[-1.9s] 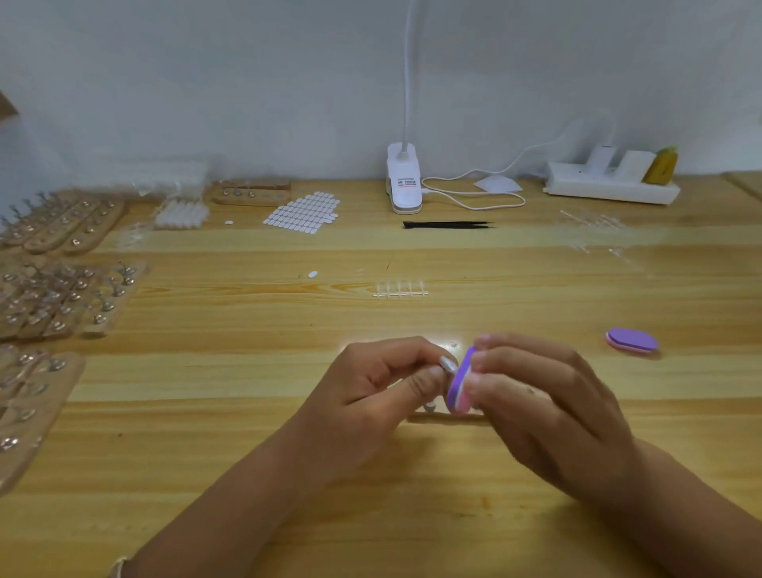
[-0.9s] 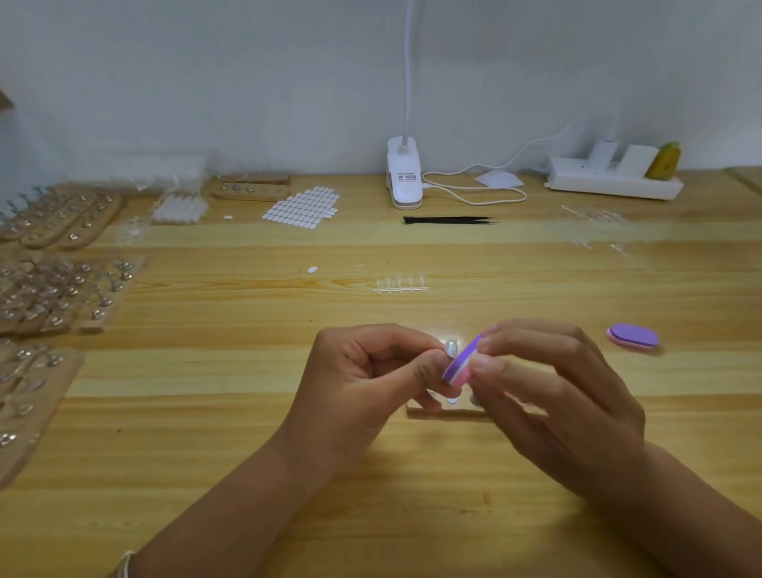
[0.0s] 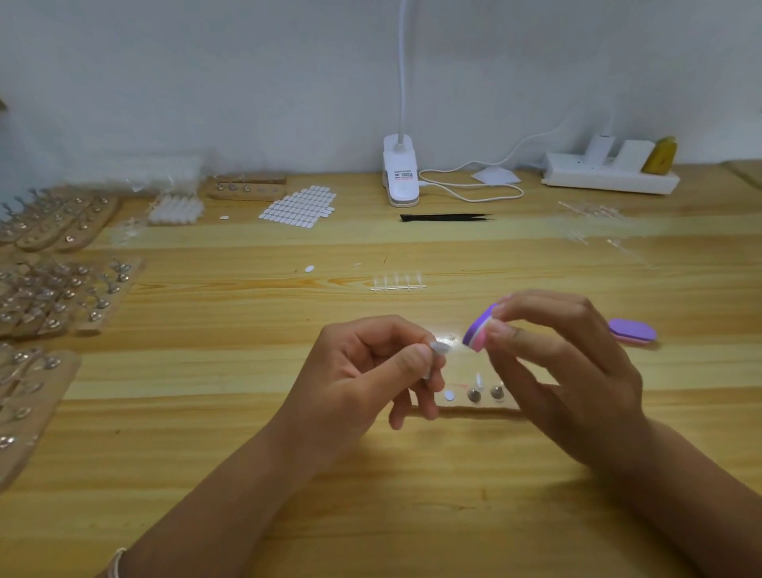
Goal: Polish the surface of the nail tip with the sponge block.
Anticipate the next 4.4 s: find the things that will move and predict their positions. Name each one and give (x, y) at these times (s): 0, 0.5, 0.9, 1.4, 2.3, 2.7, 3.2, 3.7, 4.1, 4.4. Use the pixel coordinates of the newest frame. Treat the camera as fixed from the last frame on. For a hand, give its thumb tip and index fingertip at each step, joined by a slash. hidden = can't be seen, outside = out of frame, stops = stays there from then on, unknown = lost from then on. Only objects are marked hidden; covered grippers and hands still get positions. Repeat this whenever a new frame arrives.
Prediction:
purple and pink sponge block: (480, 328) (452, 378) (460, 356) (463, 356) (487, 319) (477, 335) (449, 367) (482, 330) (468, 347) (484, 343)
left hand: (426, 349)/(442, 364) (436, 351)/(453, 371) (435, 354)/(451, 378) (432, 349)/(446, 373) (429, 350)/(447, 372) (430, 350)/(448, 376) (436, 355)/(449, 384) (436, 360)/(447, 388) (435, 351)/(446, 381) (435, 353)/(449, 378)
right hand: (492, 329)/(490, 309) (469, 366)/(465, 346) (482, 349)/(469, 330) (478, 346)/(473, 326) (505, 318)/(495, 298) (497, 332)/(486, 309) (472, 358)/(459, 338) (496, 332)/(487, 313) (486, 347)/(471, 330) (501, 342)/(489, 322)

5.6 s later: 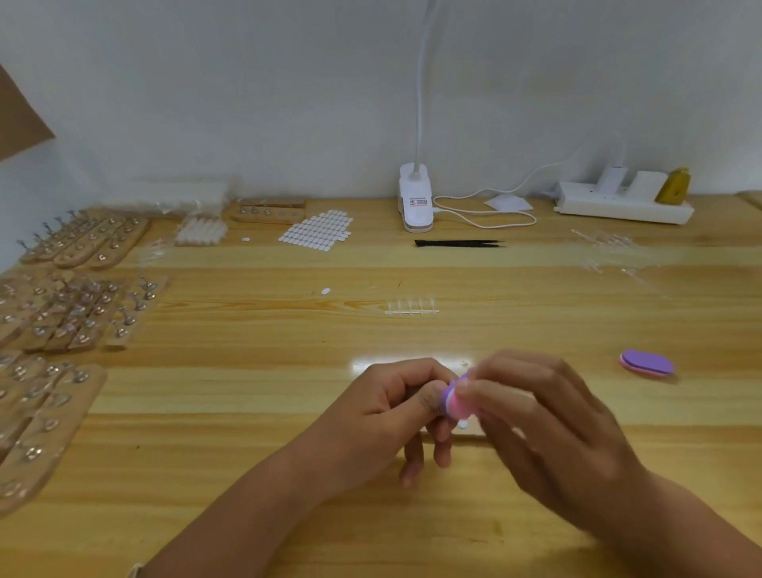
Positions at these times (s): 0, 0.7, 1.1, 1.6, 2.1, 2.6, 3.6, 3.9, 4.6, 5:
purple and pink sponge block: (457, 399) (470, 379) (499, 350) (473, 369) (459, 379) (485, 368) (472, 390) (478, 384) (468, 401) (464, 392)
metal stand with nail tip: hidden (448, 379) (424, 362) (447, 376) (443, 373) (449, 375) (459, 386) stops
left hand: (452, 383)/(462, 413) (447, 376)/(456, 407) (423, 362)/(431, 378) (446, 377)/(455, 383) (447, 378)/(453, 382) (448, 378)/(461, 386) (459, 395)/(464, 396) (457, 388)/(458, 394) (458, 395)/(464, 399) (462, 390)/(472, 398)
right hand: (481, 387)/(463, 370) (492, 376)/(470, 365) (510, 353)/(501, 335) (489, 372)/(477, 357) (482, 374)/(466, 362) (498, 369)/(491, 350) (491, 383)/(484, 365) (492, 379)/(485, 361) (479, 391)/(475, 374) (477, 383)/(471, 371)

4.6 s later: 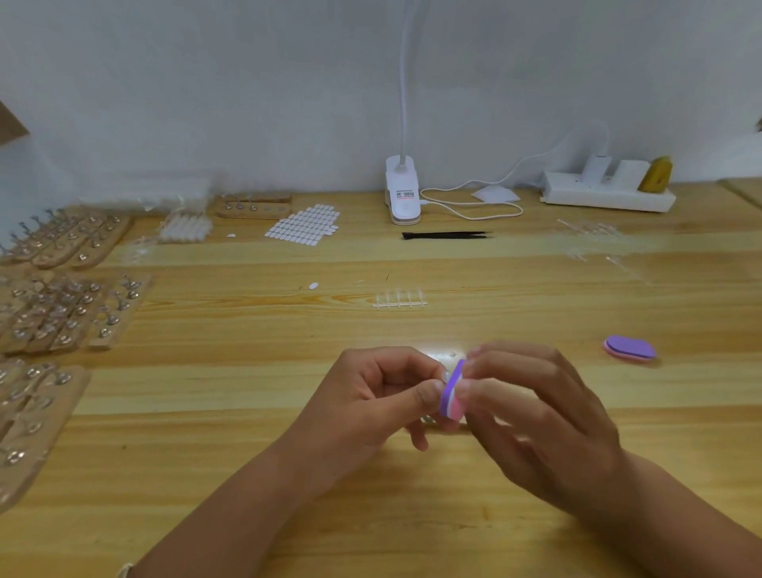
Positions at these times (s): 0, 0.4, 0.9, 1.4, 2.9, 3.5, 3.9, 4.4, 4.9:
purple and pink sponge block: (454, 390) (450, 381) (474, 353) (464, 367) (450, 392) (461, 371) (450, 387) (506, 316) (534, 367)
metal stand with nail tip: (443, 375) (442, 376) (440, 376) (429, 367) (439, 378) (429, 356) (438, 381) (457, 382) (455, 407)
left hand: (444, 384)/(450, 388) (448, 379)/(458, 387) (436, 375)/(446, 381) (430, 369)/(443, 386) (436, 377)/(447, 410) (425, 354)/(442, 382) (437, 377)/(445, 416) (457, 384)/(470, 385) (461, 411)/(462, 411)
right hand: (465, 379)/(460, 362) (463, 372)/(456, 359) (487, 349)/(482, 337) (481, 363)/(472, 350) (468, 381)/(455, 368) (473, 367)/(469, 347) (472, 376)/(464, 361) (515, 318)/(514, 302) (529, 383)/(520, 363)

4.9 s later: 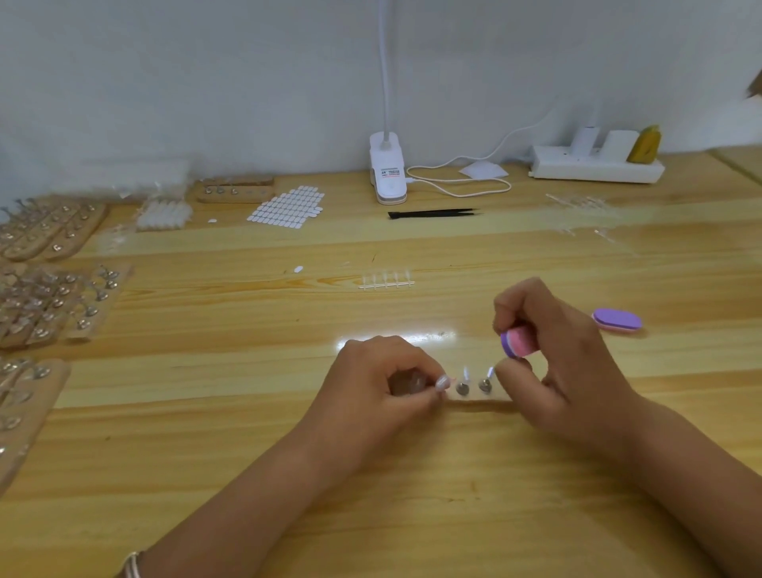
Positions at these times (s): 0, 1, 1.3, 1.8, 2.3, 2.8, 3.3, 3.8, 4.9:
purple and pink sponge block: (519, 341) (518, 372) (527, 376) (505, 376) (522, 380) (535, 358) (491, 314) (451, 330) (455, 334)
metal nail tip stand: (463, 386) (463, 386) (465, 392) (467, 391) (464, 393) (460, 360) (420, 343) (418, 331) (436, 341)
clear nail tip: (466, 374) (466, 374) (469, 382) (469, 383) (469, 386) (444, 370) (427, 339) (424, 326) hidden
left hand: (448, 388)/(448, 389) (439, 395)/(434, 387) (441, 393)/(434, 386) (441, 396)/(440, 382) (445, 397)/(444, 380) (456, 380)/(452, 368) (412, 340)/(439, 345) (422, 341)/(427, 328) (437, 353)/(443, 339)
right hand: (514, 357)/(505, 337) (459, 390)/(459, 363) (459, 392)/(473, 377) (451, 402)/(458, 381) (454, 394)/(460, 391) (455, 371)/(450, 327) (492, 330)/(481, 320) (462, 327)/(454, 312) (462, 328)/(463, 311)

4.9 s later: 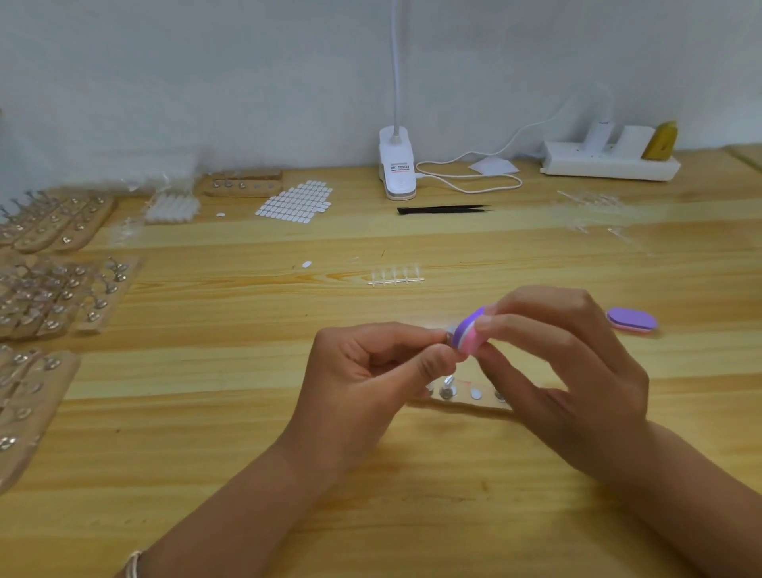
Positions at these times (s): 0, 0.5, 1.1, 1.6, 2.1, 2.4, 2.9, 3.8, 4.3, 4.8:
purple and pink sponge block: (469, 331) (481, 311) (464, 330) (553, 272) (396, 261) (378, 242) (437, 251) (479, 327) (486, 330) (477, 340)
metal nail tip stand: (450, 338) (446, 333) (442, 344) (339, 287) (361, 300) (366, 302) (383, 294) (402, 305) (403, 307) (397, 306)
clear nail tip: hidden (447, 326) (444, 341) (401, 302) (375, 278) (364, 268) (366, 257) (409, 292) (406, 302) (396, 299)
left hand: (452, 351)/(457, 336) (445, 343)/(453, 334) (434, 346)/(461, 364) (335, 302)/(354, 310) (360, 311)/(378, 317) (365, 313)/(384, 318) (380, 301)/(397, 304) (396, 309)/(411, 311) (395, 314)/(415, 321) (391, 312)/(411, 315)
right hand: (477, 325)/(479, 309) (495, 310)/(480, 298) (485, 325)/(471, 307) (543, 285)/(548, 263) (366, 261)/(356, 260) (362, 256)/(357, 257) (377, 247)/(375, 253) (422, 295)/(412, 289) (424, 299)/(414, 286) (415, 304)/(406, 291)

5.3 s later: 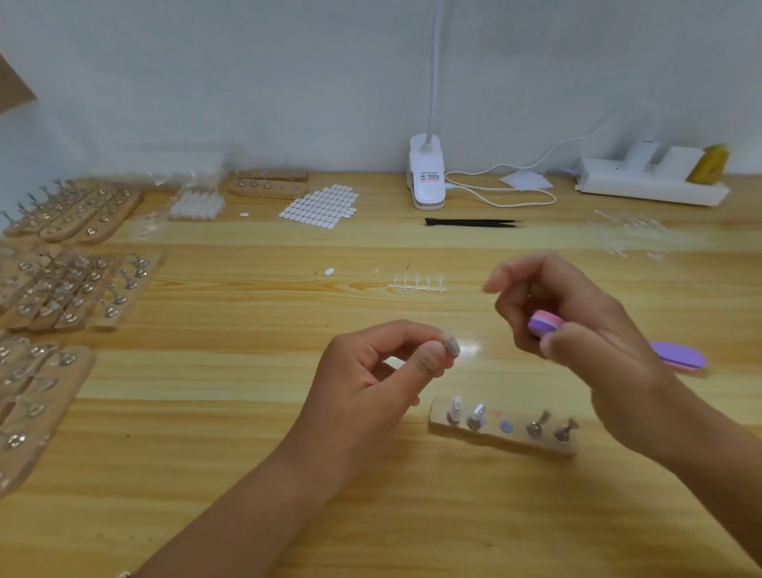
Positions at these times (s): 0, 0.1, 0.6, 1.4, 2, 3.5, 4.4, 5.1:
purple and pink sponge block: (545, 324) (542, 333) (476, 361) (488, 345) (477, 355) (575, 347) (598, 389) (601, 430)
metal nail tip stand: (450, 347) (454, 351) (453, 360) (461, 361) (449, 353) (461, 353) (443, 340) (479, 378)
clear nail tip: (452, 344) (456, 348) (459, 353) (465, 361) (458, 366) (466, 346) (572, 481) hidden
left hand: (450, 345)/(460, 354) (458, 350)/(462, 359) (455, 369)/(465, 363) (456, 366)/(466, 351) (448, 357)/(445, 348) (458, 361)/(461, 354) (442, 349)/(445, 341) (468, 383)/(478, 376)
right hand: (543, 340)/(488, 305) (556, 360)/(519, 324) (487, 366)/(467, 335) (502, 356)/(487, 318) (488, 363)/(471, 335) (571, 376)/(541, 333) (525, 390)/(515, 388) (532, 428)/(547, 441)

